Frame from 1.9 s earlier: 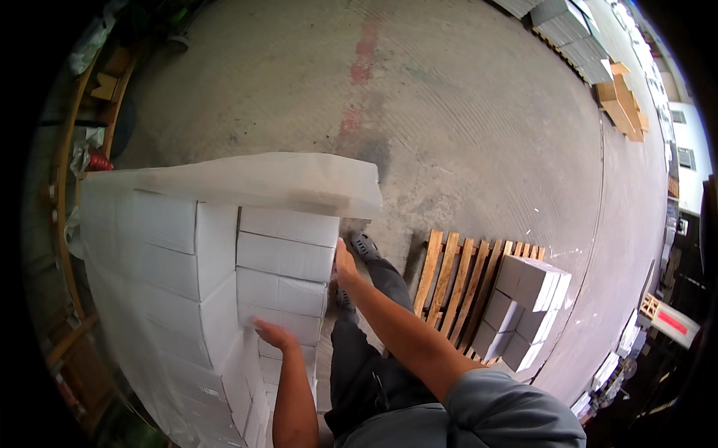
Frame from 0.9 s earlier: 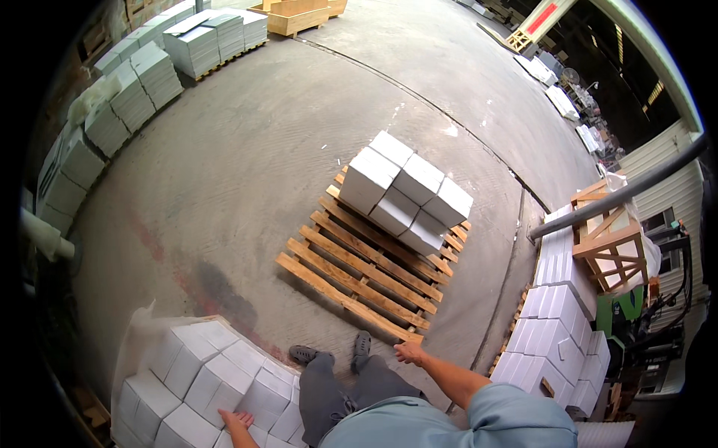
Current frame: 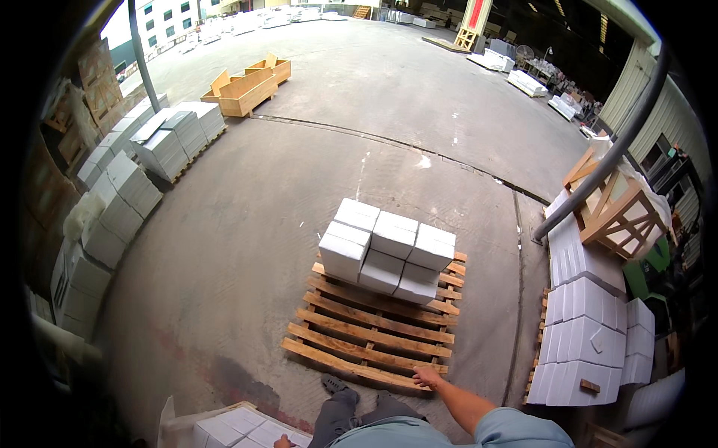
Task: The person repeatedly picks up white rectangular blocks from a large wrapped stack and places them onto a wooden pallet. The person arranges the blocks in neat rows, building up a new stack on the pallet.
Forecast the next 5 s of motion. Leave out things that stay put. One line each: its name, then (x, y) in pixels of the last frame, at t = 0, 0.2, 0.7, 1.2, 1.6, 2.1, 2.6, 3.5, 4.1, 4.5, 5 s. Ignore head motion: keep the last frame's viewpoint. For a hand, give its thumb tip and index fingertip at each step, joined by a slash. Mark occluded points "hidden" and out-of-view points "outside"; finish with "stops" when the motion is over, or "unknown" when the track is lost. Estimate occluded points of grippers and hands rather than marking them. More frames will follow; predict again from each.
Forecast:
white cardboard box: (343, 251) (343, 251) (343, 251) (343, 251) (349, 254) (345, 256) (345, 261) (330, 402) outside outside outside
left hand: (284, 434)/(290, 440) (269, 389)/(275, 395) (287, 331)/(295, 340) (316, 260)/(318, 274) (321, 251)/(325, 254) (318, 262)/(322, 261) (318, 268)/(323, 269) (348, 434)/(345, 427) outside outside outside
right hand: (416, 367)/(416, 371) (420, 360)/(418, 367) (418, 337)/(417, 345) (382, 250)/(383, 257) (369, 235)/(370, 246) (367, 246)/(373, 250) (365, 243)/(359, 251) (314, 364)/(321, 369) (289, 438)/(294, 443) (289, 441)/(293, 443) (297, 441)/outside

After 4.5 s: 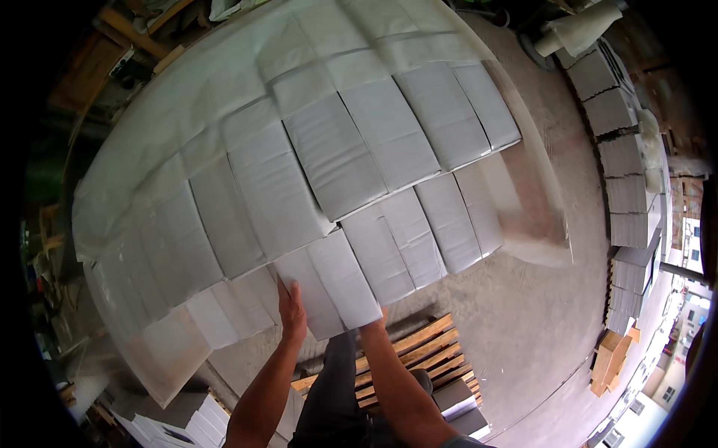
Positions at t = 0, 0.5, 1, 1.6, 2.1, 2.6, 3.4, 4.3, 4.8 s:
white cardboard box: (329, 284) (328, 286) (334, 310) (331, 281) stops
left hand: (294, 283)/(284, 272) (293, 283)/(283, 276) (287, 284)/(281, 282) (284, 264)/(274, 267) (271, 249)/(260, 257) (273, 309)/(262, 303) (208, 349)/(205, 344) (222, 345)/(217, 343) (241, 365)/(237, 358)
right hand: (378, 295)/(368, 286) (368, 294)/(353, 286) (356, 297)/(341, 290) (389, 322)/(375, 321) (386, 394)/(376, 390) outside unknown

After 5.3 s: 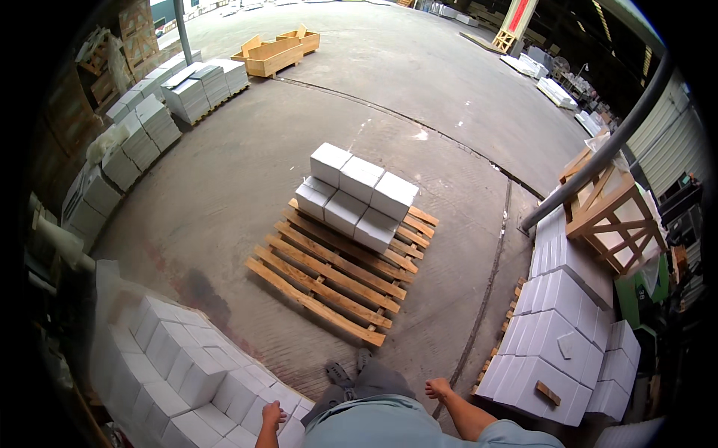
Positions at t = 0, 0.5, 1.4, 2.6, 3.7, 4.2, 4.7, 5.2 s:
white cardboard box: (394, 195) (394, 195) (394, 195) (394, 195) (389, 211) (395, 231) (395, 228) (407, 278)
left hand: (278, 402)/(281, 407) (300, 365)/(301, 370) (328, 366)/(331, 372) (368, 205)/(371, 215) (361, 217)/(365, 221) (369, 252)/(373, 256) (362, 252)/(368, 254) (376, 313)/(380, 311)
right hand: (426, 382)/(426, 385) (441, 385)/(438, 390) (456, 301)/(453, 305) (426, 193)/(425, 207) (409, 200)/(403, 206) (409, 212)/(404, 221) (416, 203)/(409, 214) (420, 242)/(413, 254)

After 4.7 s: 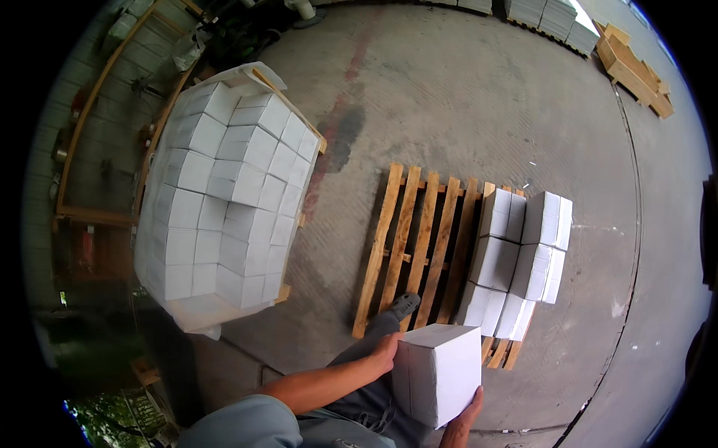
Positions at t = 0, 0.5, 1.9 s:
white cardboard box: (438, 373) (370, 391) (241, 304)
left hand: (402, 334)/(407, 337) (329, 360)/(337, 361) (218, 305)/(224, 306)
right hand: (482, 389)/(469, 379) (419, 404)/(409, 393) (264, 288)/(264, 292)

